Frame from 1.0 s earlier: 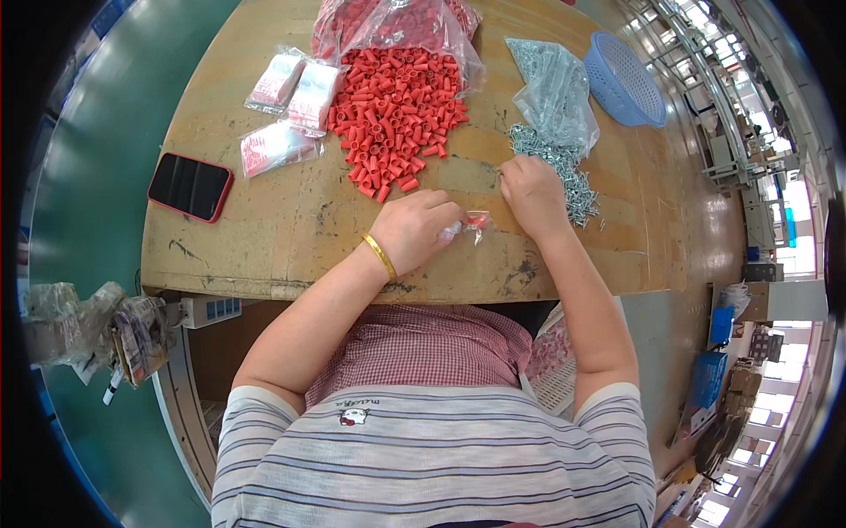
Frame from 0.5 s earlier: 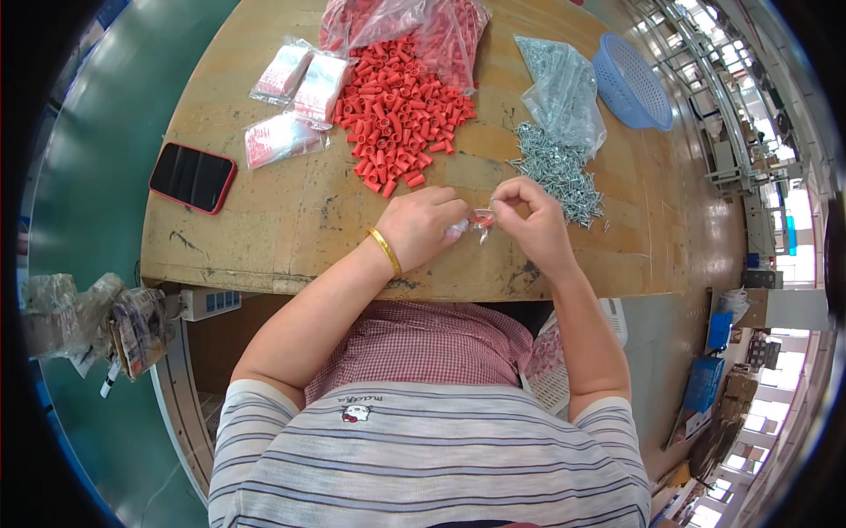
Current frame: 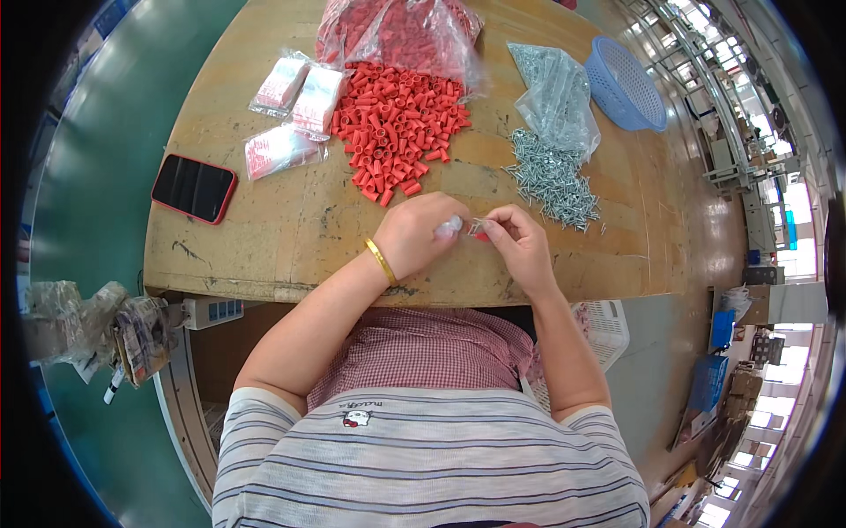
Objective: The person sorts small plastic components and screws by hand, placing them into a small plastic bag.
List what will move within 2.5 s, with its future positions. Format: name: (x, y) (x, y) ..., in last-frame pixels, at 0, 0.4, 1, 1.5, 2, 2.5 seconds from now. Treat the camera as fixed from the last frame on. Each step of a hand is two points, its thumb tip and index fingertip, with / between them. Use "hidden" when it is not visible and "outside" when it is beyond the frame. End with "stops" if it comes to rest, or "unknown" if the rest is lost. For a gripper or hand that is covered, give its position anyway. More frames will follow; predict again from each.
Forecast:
small clear zip bag with red parts: (478, 231) (470, 228) (458, 237) hidden hidden hidden
bunch of empty small plastic bags: (448, 227) (432, 213) (419, 211) (423, 200) (422, 204) (422, 213)
left hand: (453, 234)/(467, 219) (459, 220)/(460, 214) (440, 221)/(442, 219) (443, 210)/(444, 198) (446, 217)/(441, 210) (447, 232)/(443, 228)
right hand: (488, 225)/(486, 222) (488, 218)/(482, 216) (477, 239)/(477, 237) (594, 315)/(596, 311) (458, 224)/(459, 220) (464, 222)/(465, 220)

